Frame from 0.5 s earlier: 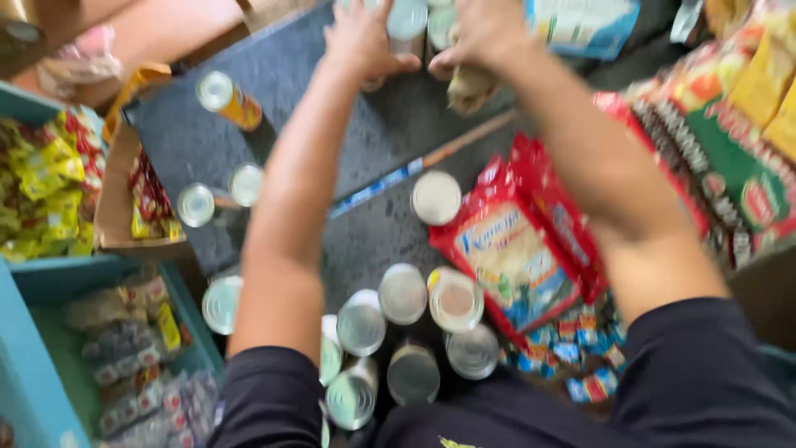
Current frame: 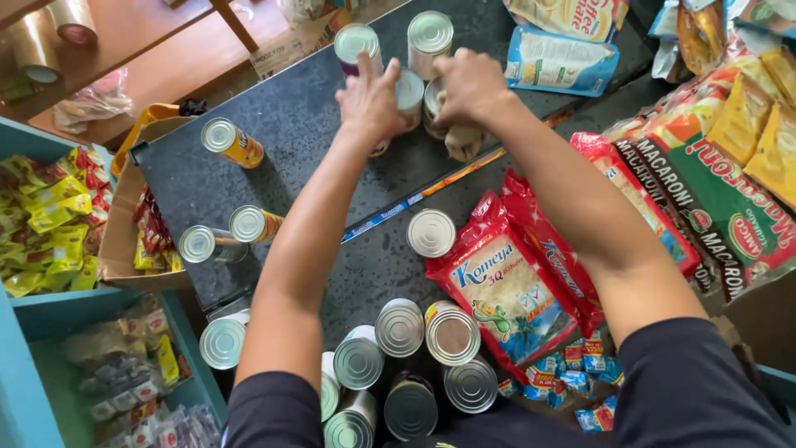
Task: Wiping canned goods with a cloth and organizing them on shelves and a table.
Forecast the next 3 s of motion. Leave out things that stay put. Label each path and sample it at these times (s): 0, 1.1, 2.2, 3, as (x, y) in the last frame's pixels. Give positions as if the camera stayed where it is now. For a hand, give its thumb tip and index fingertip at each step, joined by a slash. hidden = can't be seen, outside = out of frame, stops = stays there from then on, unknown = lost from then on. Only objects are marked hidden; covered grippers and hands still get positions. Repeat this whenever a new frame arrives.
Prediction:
tall can with silver lid: (407, 97) (356, 210) (343, 247) (352, 260)
small can with dark red label: (377, 142) (313, 252) (319, 287) hidden
can with gold-rimmed lid: (437, 107) (420, 193) (399, 439) (383, 406)
beige cloth: (463, 139) (498, 219) outside (443, 402)
left hand: (406, 118)/(394, 59) (354, 213)/(329, 223) (351, 261)/(330, 234) (352, 275)/(341, 231)
right hand: (442, 122)/(444, 72) (447, 206)/(486, 198) (424, 443)/(387, 406) (399, 407)/(367, 380)

